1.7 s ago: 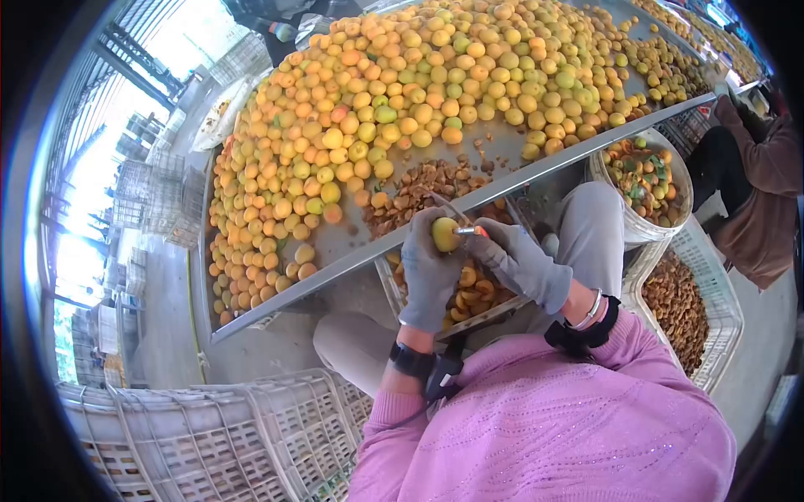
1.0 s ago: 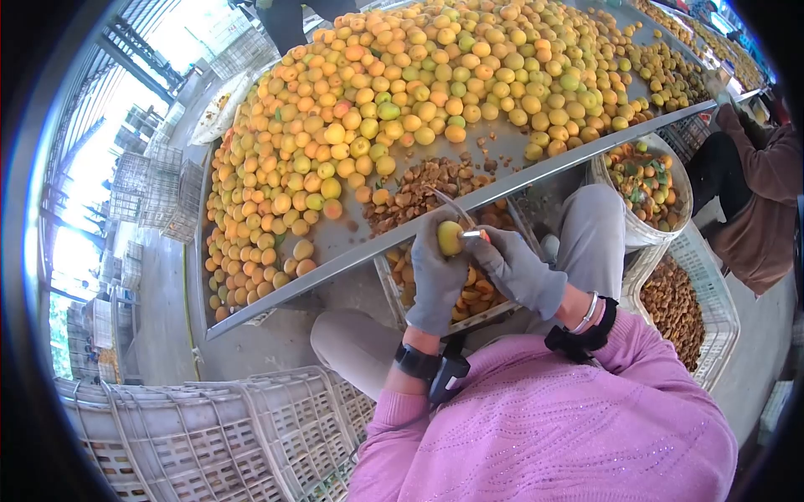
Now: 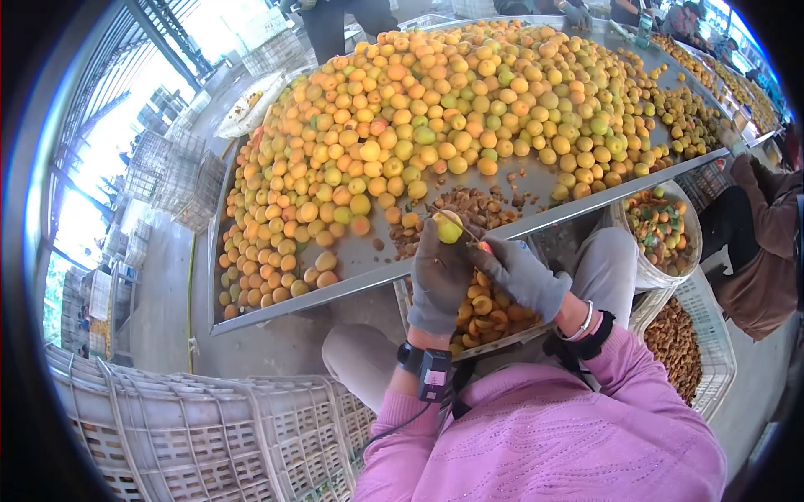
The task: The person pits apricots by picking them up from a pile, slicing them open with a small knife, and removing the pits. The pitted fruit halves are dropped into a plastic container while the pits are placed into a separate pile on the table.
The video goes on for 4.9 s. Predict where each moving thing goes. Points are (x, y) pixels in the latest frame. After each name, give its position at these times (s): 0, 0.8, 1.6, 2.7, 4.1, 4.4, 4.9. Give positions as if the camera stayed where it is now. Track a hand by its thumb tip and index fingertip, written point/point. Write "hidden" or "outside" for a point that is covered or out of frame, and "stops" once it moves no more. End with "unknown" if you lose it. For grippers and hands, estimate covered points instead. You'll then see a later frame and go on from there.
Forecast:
small curved knife with red handle: (477, 241) (496, 256) (513, 248) (523, 195) (485, 222) (508, 180) (488, 238)
yellow-green apricot: (447, 227) (471, 239) (489, 228) (468, 219) (477, 259) (463, 253) (448, 259)
left hand: (426, 222)/(456, 216) (484, 249)/(483, 215) (497, 252)/(504, 218) (477, 224)/(479, 213) (483, 257)/(487, 248) (437, 237)/(477, 241) (442, 249)/(449, 242)
right hand: (473, 255)/(478, 255) (492, 268)/(487, 263) (497, 264)/(492, 278) (499, 218)/(496, 225) (468, 230)/(477, 231) (480, 230)/(483, 214) (477, 248)/(482, 245)

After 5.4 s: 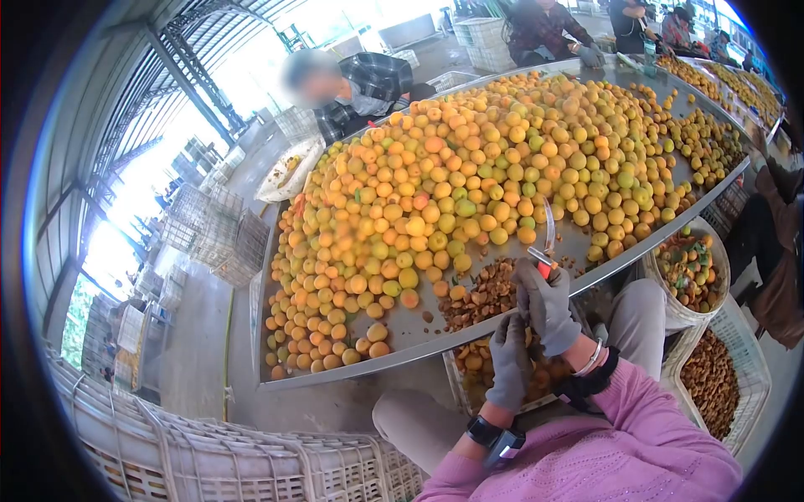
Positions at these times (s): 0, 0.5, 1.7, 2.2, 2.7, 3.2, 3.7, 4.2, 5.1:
small curved knife with red handle: (546, 255) (532, 269) (604, 257) (590, 269) (583, 278) (561, 272) (530, 294) (545, 239) (493, 219)
yellow-green apricot: hidden hidden hidden hidden hidden hidden (502, 330) (519, 324) (491, 292)
left hand: (520, 317)/(526, 314) (513, 319)/(524, 318) (567, 344)/(567, 334) (566, 352)/(570, 349) (564, 356)/(570, 357) (553, 351)/(556, 348) (483, 315)/(507, 312) (497, 306)/(520, 305) (494, 271)/(502, 269)
right hand: (520, 264)/(516, 277) (510, 277)/(511, 292) (582, 267)/(577, 286) (569, 283)/(565, 301) (562, 289)/(563, 301) (559, 285)/(547, 299) (532, 303)/(528, 318) (520, 248)/(519, 259) (468, 235)/(480, 251)

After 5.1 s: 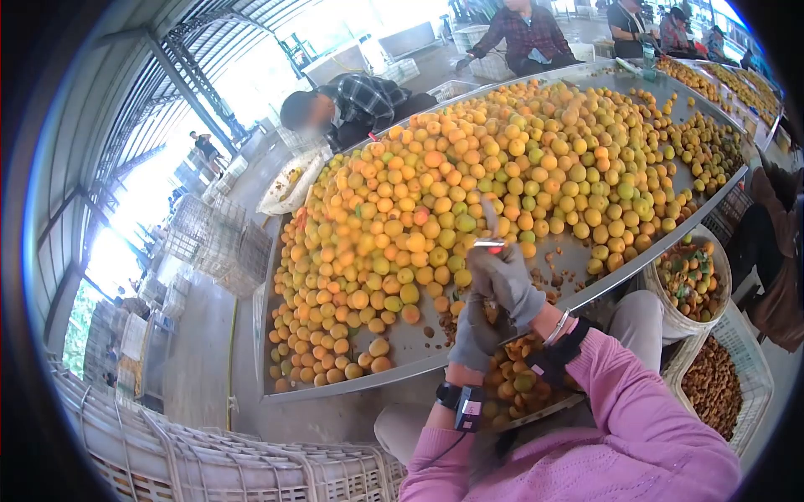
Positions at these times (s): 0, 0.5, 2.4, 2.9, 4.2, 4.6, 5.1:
small curved knife with red handle: (491, 240) (557, 246) (551, 256) (520, 303) (480, 280) (483, 296) (487, 306)
yellow-green apricot: (490, 310) (467, 297) hidden hidden hidden hidden hidden
orange apricot: hidden hidden (289, 348) (466, 304) (446, 287) (455, 285) (461, 295)
left hand: (493, 289)/(501, 287) (479, 289)/(477, 289) (267, 372)/(270, 348) (453, 305)/(461, 286) (457, 285)/(446, 277) (435, 288)/(466, 277) (445, 296)/(458, 280)
right hand: (466, 256)/(478, 272) (539, 254)/(540, 262) (547, 267)/(546, 279) (520, 308)/(511, 315) (482, 289)/(493, 284) (480, 310)/(486, 301) (481, 316)/(485, 308)

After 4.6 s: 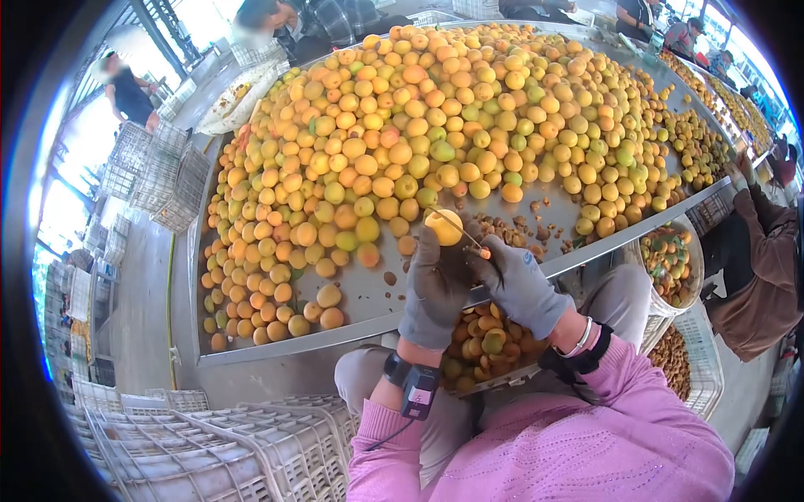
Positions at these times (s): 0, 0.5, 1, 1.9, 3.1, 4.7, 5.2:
small curved knife with red handle: (476, 245) (480, 258) (491, 268) (498, 272) (520, 211) (548, 187) (505, 179)
orange apricot: (443, 227) (455, 243) (463, 254) (456, 262) (503, 252) (488, 278) (475, 276)
left hand: (418, 230)/(456, 218) (437, 243)/(451, 222) (452, 264)/(468, 232) (460, 275)/(462, 240) (505, 257)/(496, 238) (490, 265)/(488, 248) (497, 274)/(484, 241)
right hand: (473, 264)/(477, 252) (474, 271)/(476, 260) (480, 282)/(474, 263) (487, 291)/(484, 297) (512, 223)/(500, 225) (516, 188)/(506, 214) (475, 189)/(471, 206)

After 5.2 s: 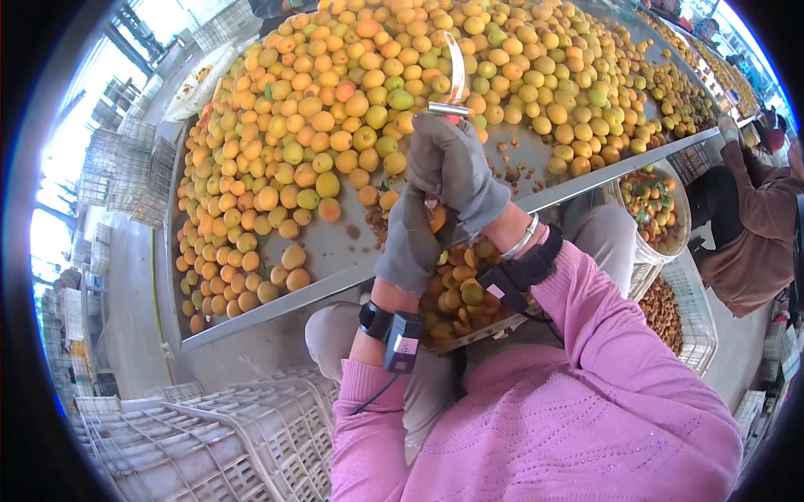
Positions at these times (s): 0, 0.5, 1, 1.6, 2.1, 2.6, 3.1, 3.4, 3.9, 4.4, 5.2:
small curved knife with red handle: (452, 105) (493, 98) (400, 122) (409, 137) (407, 165) (428, 155) (419, 186) (440, 198) (455, 205) (461, 205) (473, 218)
orange apricot: (435, 216) (412, 186) (465, 239) hidden hidden hidden hidden hidden hidden hidden hidden
yellow-orange apricot: hidden hidden hidden (376, 159) (388, 178) (381, 177) (392, 180) (397, 190) (409, 191) (420, 184) (431, 193)
left hand: (458, 212)/(441, 178) (422, 175)/(419, 180) (468, 199)/(480, 201) (356, 160)/(378, 147) (363, 167)/(393, 165) (362, 163)/(383, 168) (365, 174)/(407, 174) (387, 198)/(402, 166) (399, 193)/(416, 175) (424, 201)/(432, 173) (437, 197)/(440, 176)
right hand: (420, 119)/(419, 138) (467, 102)/(468, 123) (405, 133)/(411, 114) (404, 144)/(404, 158) (402, 178)/(410, 181) (427, 169)/(441, 164) (419, 199)/(427, 195) (441, 214)/(442, 208) (447, 218)/(449, 221) (449, 221)/(442, 228) (461, 230)/(465, 252)

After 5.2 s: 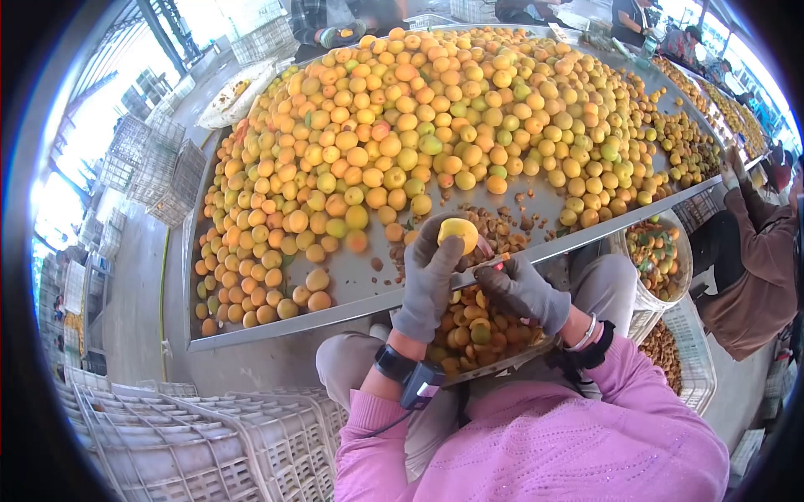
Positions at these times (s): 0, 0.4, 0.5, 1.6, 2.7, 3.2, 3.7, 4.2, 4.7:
small curved knife with red handle: (491, 261) (489, 266) (487, 265) (473, 228) (523, 210) (522, 158) (467, 169) (465, 150) (453, 150)
yellow-orange apricot: (459, 236) (455, 243) (453, 256) hidden (505, 252) (456, 240) hidden hidden hidden
left hand: (464, 240)/(467, 222) (458, 248)/(453, 221) (461, 256)/(461, 231) (467, 250)/(476, 242) (505, 250)/(500, 234) (463, 226)/(465, 222) (428, 213)/(447, 215) (430, 214)/(444, 220) (434, 214)/(437, 209)
right hand: (481, 271)/(481, 290) (478, 284)/(465, 282) (480, 278)/(468, 278) (470, 233)/(483, 230) (499, 222)/(495, 220) (493, 163)/(489, 179) (440, 176)/(437, 186) (440, 159)/(440, 178) (430, 162)/(428, 182)

